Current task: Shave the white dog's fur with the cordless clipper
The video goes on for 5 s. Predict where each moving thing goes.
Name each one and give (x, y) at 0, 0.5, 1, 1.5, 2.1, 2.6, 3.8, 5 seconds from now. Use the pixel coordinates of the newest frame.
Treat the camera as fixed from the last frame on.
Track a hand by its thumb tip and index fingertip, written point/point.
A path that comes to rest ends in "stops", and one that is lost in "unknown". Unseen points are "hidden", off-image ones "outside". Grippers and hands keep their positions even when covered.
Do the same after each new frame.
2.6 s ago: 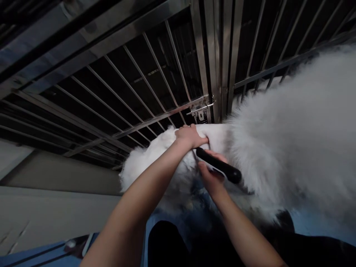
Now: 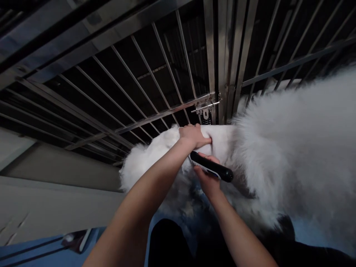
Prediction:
black and white cordless clipper: (211, 166) (222, 171) (215, 177) (209, 183) (201, 182) hidden (217, 182) (199, 184)
left hand: (215, 138)/(198, 129) (215, 139)/(199, 129) (212, 139)/(195, 130) (212, 139)/(196, 129) (213, 142)/(199, 129) (195, 159)/(204, 128) (207, 148)/(203, 126) (209, 148)/(203, 128)

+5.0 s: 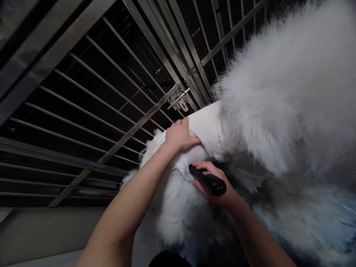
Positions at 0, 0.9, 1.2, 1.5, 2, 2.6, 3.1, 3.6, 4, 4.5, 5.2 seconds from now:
black and white cordless clipper: (207, 180) (219, 178) (229, 182) (233, 182) (215, 182) (215, 179) (231, 176) (213, 176) (213, 174) (223, 161) (219, 144)
left hand: (203, 137)/(189, 121) (202, 135)/(189, 122) (203, 134)/(190, 121) (203, 134)/(190, 120) (202, 134)/(190, 121) (202, 134)/(190, 121) (203, 134)/(190, 122) (204, 135)/(190, 122) (205, 135)/(189, 122) (188, 147)/(192, 123) (202, 134)/(189, 126)
right hand: (194, 180)/(197, 167) (202, 178)/(207, 168) (206, 178)/(213, 170) (207, 177)/(213, 170) (203, 182)/(207, 174) (203, 177)/(208, 171) (205, 173)/(213, 167) (199, 174)/(206, 166) (195, 171)/(202, 161) (201, 161)/(208, 152) (194, 151)/(198, 140)

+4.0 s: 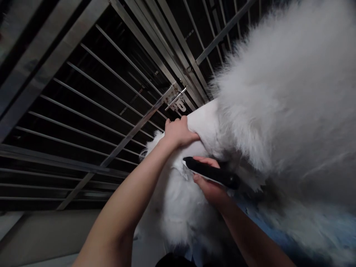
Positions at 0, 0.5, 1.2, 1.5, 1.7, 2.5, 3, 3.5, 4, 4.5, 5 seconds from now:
black and white cordless clipper: (211, 173) (220, 160) (216, 143) (208, 138) (210, 138) (202, 141) (197, 144) (202, 136) (201, 158) (214, 156) (220, 154)
left hand: (203, 134)/(187, 122) (186, 147)/(190, 123) (200, 134)/(187, 126) (198, 133)/(188, 125) (198, 133)/(188, 125) (198, 131)/(187, 125) (197, 131)/(187, 126) (197, 131)/(187, 125) (200, 132)/(186, 125) (200, 131)/(186, 124) (199, 129)/(186, 125)
right hand: (194, 170)/(200, 160) (199, 160)/(205, 151) (191, 150)/(195, 140) (189, 148)/(192, 138) (188, 150)/(191, 140) (185, 153)/(189, 142) (184, 154)/(186, 142) (185, 151)/(183, 139) (189, 164)/(192, 152) (196, 161)/(203, 149) (197, 161)/(202, 150)

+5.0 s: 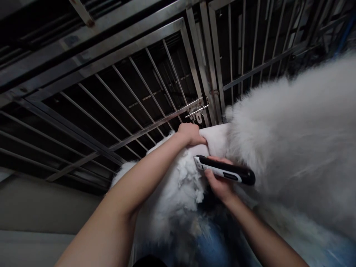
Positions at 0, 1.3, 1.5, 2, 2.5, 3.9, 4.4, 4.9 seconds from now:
black and white cordless clipper: (225, 170) (229, 178) (213, 175) (221, 177) (216, 178) (212, 193) (211, 187) (208, 197)
left hand: (208, 143)/(195, 135) (202, 150)/(200, 136) (202, 150)/(199, 136) (202, 149)/(198, 137) stops
right hand: (201, 170)/(210, 161) (204, 173)/(215, 165) (198, 177)/(203, 166) (201, 177)/(211, 167) (198, 178)/(205, 167) (197, 189)/(198, 176) (199, 185)/(204, 175) (195, 191)/(198, 182)

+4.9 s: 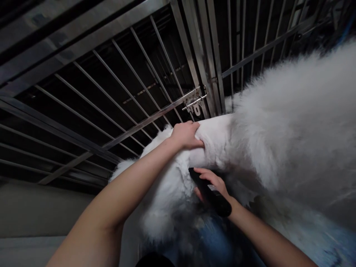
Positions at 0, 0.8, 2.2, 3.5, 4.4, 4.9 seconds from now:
black and white cordless clipper: (210, 192) (214, 197) (201, 200) (213, 210) (210, 202) (204, 201)
left hand: (205, 143)/(198, 129) (206, 142)/(198, 129) (205, 141)/(199, 129) (203, 172)/(206, 146) (205, 155)/(199, 128) (204, 154)/(197, 126)
right hand: (196, 186)/(199, 178) (198, 192)/(199, 181) (196, 193)/(192, 186) (198, 201)/(199, 192) (201, 193)/(199, 186) (197, 193)/(194, 187)

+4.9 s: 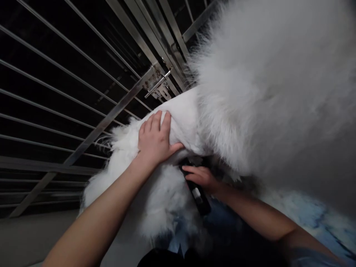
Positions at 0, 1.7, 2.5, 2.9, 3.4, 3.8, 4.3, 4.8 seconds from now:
black and white cordless clipper: (195, 189) (198, 180) (192, 172) (201, 168) (188, 166) (193, 164) (185, 166) (186, 167)
left hand: (183, 143)/(169, 114) (178, 142)/(164, 115) (168, 149)/(160, 114) (172, 144)/(160, 116) (175, 143)/(160, 113) (176, 142)/(162, 115) stops
right hand: (188, 183)/(184, 178) (190, 175)/(187, 171) (173, 175)/(180, 164) (176, 169)/(185, 157) (173, 170)/(179, 159) (173, 170)/(181, 157) (170, 172)/(179, 158) (168, 174)/(175, 160)

